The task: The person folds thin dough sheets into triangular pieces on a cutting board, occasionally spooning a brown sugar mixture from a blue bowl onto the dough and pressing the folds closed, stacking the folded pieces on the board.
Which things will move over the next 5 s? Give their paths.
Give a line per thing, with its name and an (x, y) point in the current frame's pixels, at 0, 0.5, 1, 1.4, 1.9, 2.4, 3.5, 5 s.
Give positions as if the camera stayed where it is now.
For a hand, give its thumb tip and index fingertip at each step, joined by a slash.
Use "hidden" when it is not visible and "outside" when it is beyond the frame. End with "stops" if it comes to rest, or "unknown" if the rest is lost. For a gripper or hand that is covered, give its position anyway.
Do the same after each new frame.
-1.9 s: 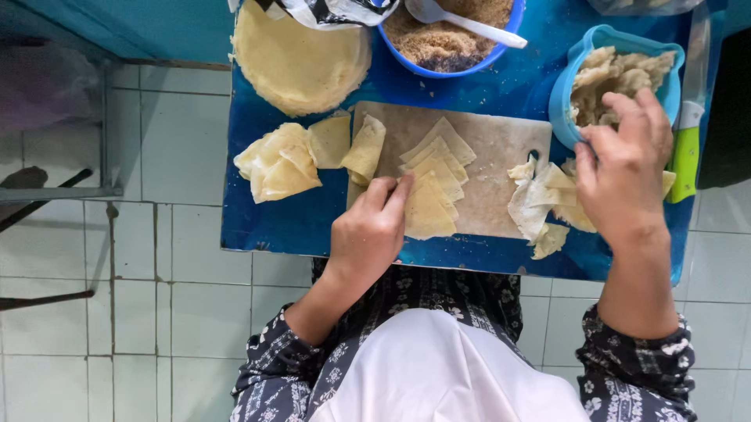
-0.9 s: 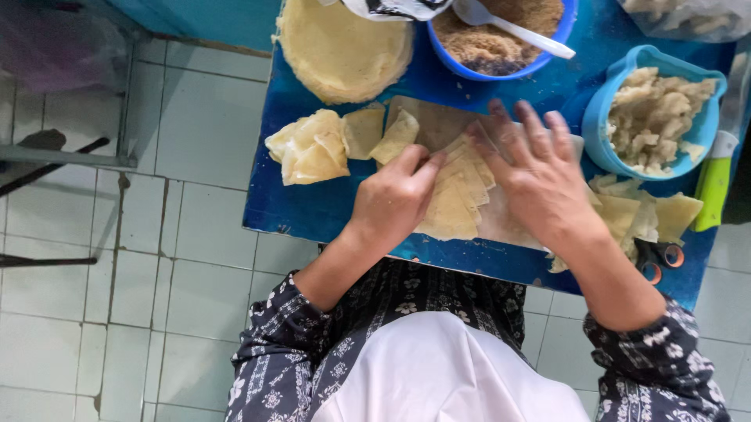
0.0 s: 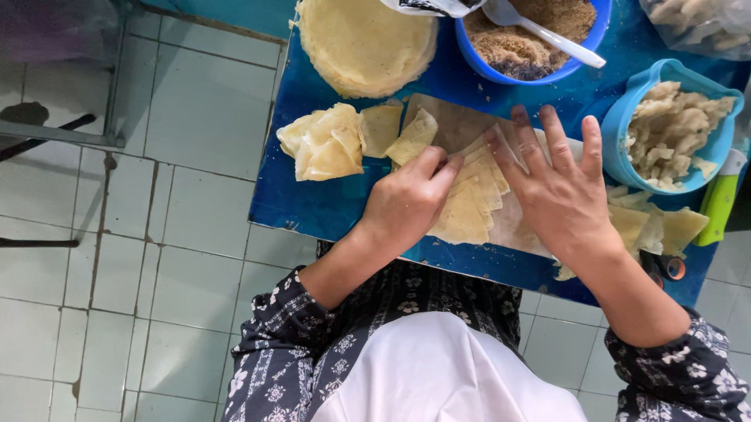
white plastic spoon: (540, 33) (540, 33) (540, 33) (540, 33) hidden hidden outside (593, 254)
triangular dough sheet: (462, 218) (462, 218) (462, 218) (462, 218) (462, 218) (484, 222) (518, 219) (518, 219)
left hand: (444, 182)/(460, 155) (458, 184)/(462, 158) (449, 179)/(458, 152) (436, 173)/(450, 143) (440, 172)/(447, 148) (439, 169)/(443, 151) (498, 228)/(485, 221) (486, 220)/(477, 213)
right hand: (525, 170)/(497, 133) (501, 203)/(479, 170) (634, 212)/(633, 179) (542, 234)/(516, 206) (501, 237)/(502, 224) (513, 228)/(506, 205) outside (626, 239)/(596, 231)

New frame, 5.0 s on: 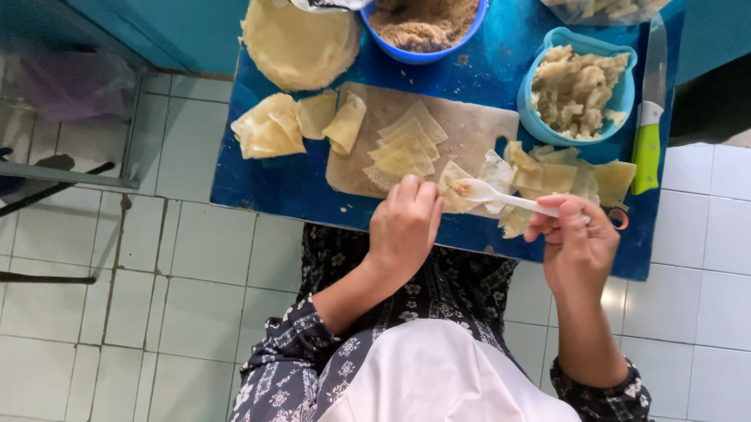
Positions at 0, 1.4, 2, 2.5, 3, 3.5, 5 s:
white plastic spoon: (516, 202) (501, 18) outside stops
left hand: (442, 202)/(432, 195) (450, 201)/(447, 193) (451, 209)/(446, 202) (449, 208)/(442, 198) (453, 209)/(446, 200) (449, 216)/(454, 200) (443, 199)/(440, 188)
right hand: (573, 203)/(548, 201) (554, 17)/(534, 22) (483, 204)/(483, 194) (478, 203)/(484, 194) (491, 199)/(478, 170) (465, 208)/(467, 197) (461, 195)/(465, 188)

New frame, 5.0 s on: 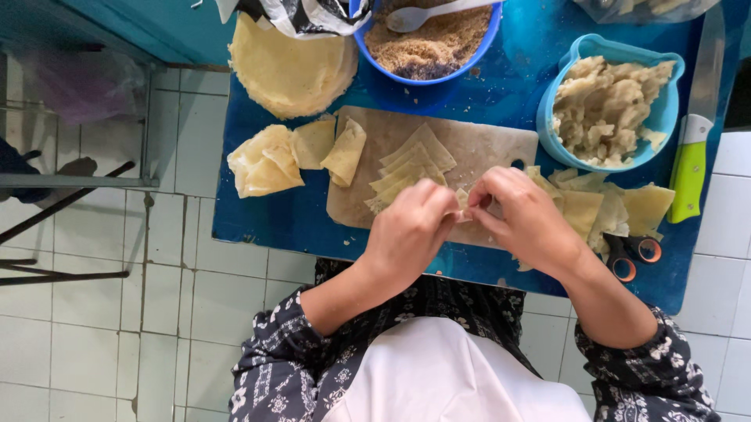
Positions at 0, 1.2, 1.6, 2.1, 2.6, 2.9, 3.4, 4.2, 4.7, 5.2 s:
white plastic spoon: (444, 9) (444, 9) (444, 9) (444, 9) (444, 9) (444, 9) (444, 9) outside (432, 17) (393, 8)
triangular dough sheet: (462, 205) (463, 200) (469, 196) (458, 186) hidden hidden hidden hidden hidden hidden
triangular dough sheet: (393, 196) (393, 196) (393, 196) (393, 196) (393, 196) (404, 208) (450, 210) (462, 211) stops
left hand: (454, 219)/(451, 208) (450, 225)/(460, 205) (447, 219)/(456, 188) (389, 186)/(396, 146) (396, 162)/(394, 150) (406, 172)/(400, 164) (406, 183)/(403, 173) (454, 214)/(456, 207) (454, 215)/(462, 198) (453, 212)/(445, 207)
right hand: (474, 212)/(479, 204) (476, 213)/(475, 203) (483, 211)/(477, 194) (470, 193)/(466, 178) outside (479, 228)/(455, 208) (501, 242)/(485, 218) outside (491, 28)/outside outside

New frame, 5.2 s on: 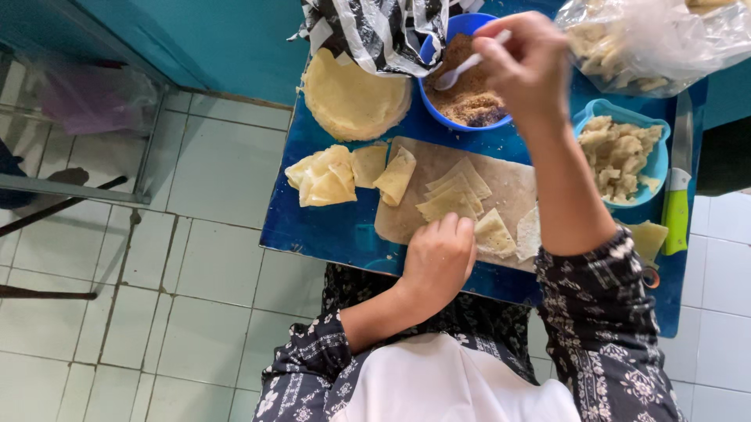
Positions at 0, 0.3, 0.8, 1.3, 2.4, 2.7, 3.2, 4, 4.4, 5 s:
white plastic spoon: (472, 61) (525, 34) (494, 61) (490, 71) (522, 270) (509, 275) (479, 72) (478, 89) stops
right hand: (489, 40)/(485, 38) (534, 31)/(523, 32) (508, 43)/(501, 48) (527, 53)/(510, 61) (538, 286)/(536, 276) (515, 298)/(515, 295) (493, 74)/(500, 66) (506, 244)/(509, 238) (507, 252)/(516, 243) (499, 240)/(505, 228)

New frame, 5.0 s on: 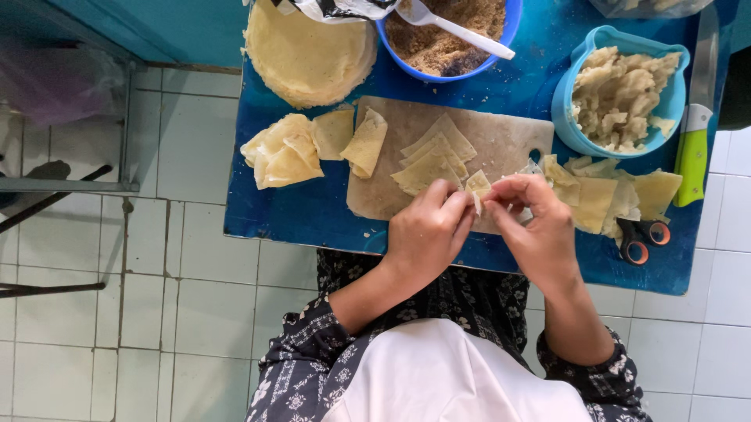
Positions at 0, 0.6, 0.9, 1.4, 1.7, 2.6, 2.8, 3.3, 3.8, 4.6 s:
triangular dough sheet: (425, 171) (425, 171) (425, 171) (425, 171) (425, 171) (425, 171) (425, 171) (425, 171) (425, 171) (472, 193)
left hand: (471, 209)/(468, 203) (459, 223)/(465, 205) (470, 204)/(462, 199) (465, 203)/(461, 200) (456, 204)/(468, 192) (453, 218)/(467, 192) (453, 215)/(468, 182) (414, 176)/(421, 137) (414, 159)/(414, 148) (445, 193)/(441, 179)
right hand: (492, 203)/(497, 189) (484, 217)/(483, 206) (479, 207)/(485, 200) (478, 213)/(478, 202) (480, 196)/(486, 187) (480, 207)/(483, 196) (484, 205)/(485, 187) (481, 185)/(483, 164) (685, 8)/(680, 6) (502, 211)/(496, 198)

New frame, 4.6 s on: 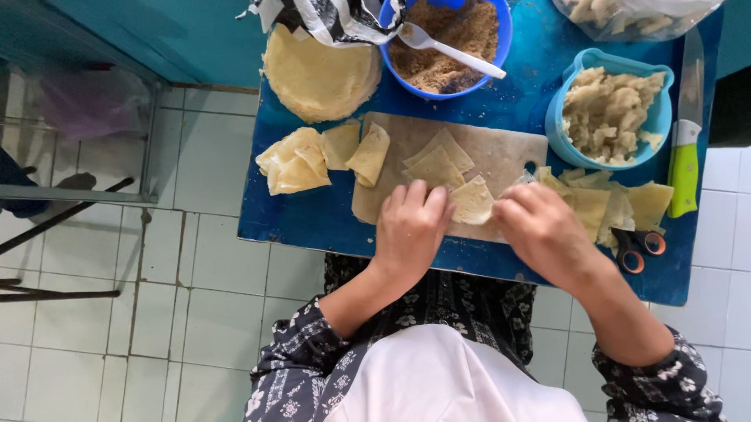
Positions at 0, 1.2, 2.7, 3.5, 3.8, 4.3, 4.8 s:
white plastic spoon: (449, 52) (448, 30) (511, 205) (447, 58) stops
left hand: (447, 203)/(443, 190) (462, 213)/(463, 193) (450, 209)/(450, 182) (464, 220)/(456, 217) (462, 218)/(456, 208) (452, 232)/(459, 214) (463, 212)/(458, 205)
right hand: (502, 221)/(496, 209) (466, 6)/(451, 26) (516, 221)/(522, 215) (487, 227)/(497, 221) (487, 216)/(491, 201) (477, 233)/(475, 219) (473, 222)/(475, 210)

